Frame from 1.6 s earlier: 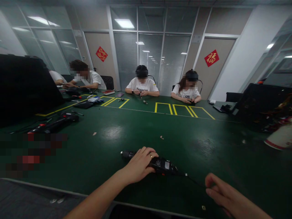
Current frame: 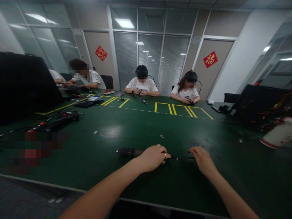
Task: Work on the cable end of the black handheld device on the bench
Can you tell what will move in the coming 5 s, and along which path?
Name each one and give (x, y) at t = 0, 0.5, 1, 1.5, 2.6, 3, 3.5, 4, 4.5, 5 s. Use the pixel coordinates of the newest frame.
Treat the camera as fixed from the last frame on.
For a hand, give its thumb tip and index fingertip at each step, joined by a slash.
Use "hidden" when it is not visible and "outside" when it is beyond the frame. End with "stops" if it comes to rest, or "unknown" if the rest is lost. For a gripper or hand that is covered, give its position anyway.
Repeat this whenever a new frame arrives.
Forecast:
black power cable with connector: (188, 158) (187, 156) (194, 160) (195, 150) (192, 160) (178, 173) (178, 166) (177, 169) stops
left hand: (167, 160)/(170, 156) (171, 161)/(171, 156) (170, 166)/(171, 161) (171, 170)/(181, 164) (184, 177)/(173, 162) (170, 170)/(171, 163) (171, 168)/(170, 164) (171, 170)/(171, 166) stops
right hand: (192, 151)/(190, 152) (189, 155)/(186, 147) (203, 165)/(199, 164) (196, 149)/(194, 151) (190, 161)/(186, 157) (181, 173)/(173, 171) (177, 166)/(174, 168) (177, 170)/(174, 173) (175, 169)/(172, 174) (175, 169)/(172, 174)

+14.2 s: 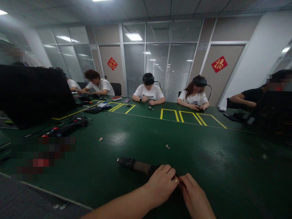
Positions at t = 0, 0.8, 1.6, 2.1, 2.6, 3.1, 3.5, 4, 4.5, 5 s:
left hand: (175, 183)/(175, 181) (175, 182)/(174, 180) (174, 182)/(175, 178) (175, 181)/(175, 179) (175, 182)/(174, 181) (174, 184)/(175, 181) (175, 181)/(176, 173) (173, 182)/(174, 177) stops

